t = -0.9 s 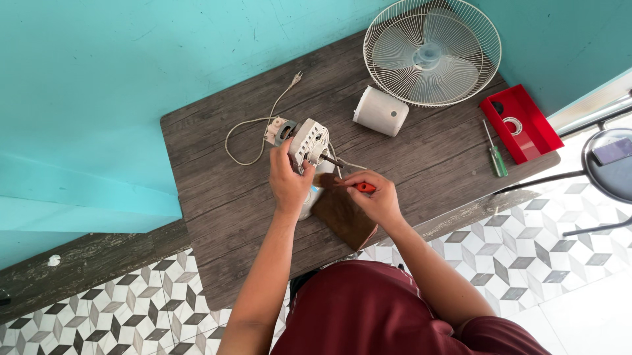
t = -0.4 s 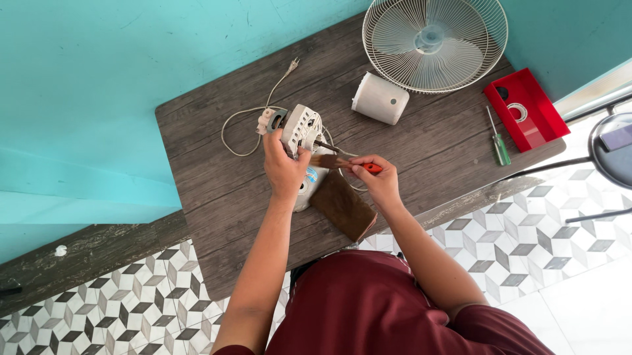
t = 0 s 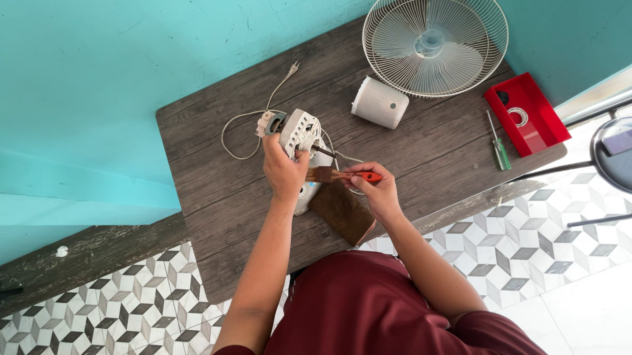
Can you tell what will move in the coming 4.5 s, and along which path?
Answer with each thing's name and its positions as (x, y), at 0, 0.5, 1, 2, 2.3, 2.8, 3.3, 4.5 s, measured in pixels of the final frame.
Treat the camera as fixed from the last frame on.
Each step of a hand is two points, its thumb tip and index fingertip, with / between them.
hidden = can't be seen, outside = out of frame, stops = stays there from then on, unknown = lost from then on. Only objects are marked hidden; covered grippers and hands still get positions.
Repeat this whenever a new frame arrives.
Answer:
paintbrush with orange handle: (341, 176) (386, 182) (484, 157) (428, 180) (395, 174) (389, 164) (395, 161) (365, 171)
green-handled screwdriver: (498, 144) (498, 144) (498, 144) (380, 160) (347, 156) (340, 151) (344, 150) (317, 159)
right hand: (356, 175)/(356, 167) (387, 167)/(383, 162) (472, 155)/(491, 147) (411, 171)/(411, 158) (379, 164)/(378, 151) (371, 155)/(369, 143) (377, 152)/(373, 141) (344, 165)/(348, 149)

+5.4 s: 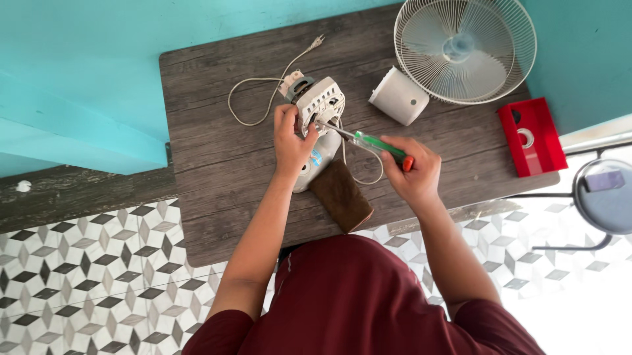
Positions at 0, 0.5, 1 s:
paintbrush with orange handle: (407, 164) (399, 158) (383, 156)
green-handled screwdriver: (361, 137) (355, 135) (349, 133)
right hand: (385, 152)/(388, 139) (375, 147)/(378, 135) (365, 146)/(365, 132)

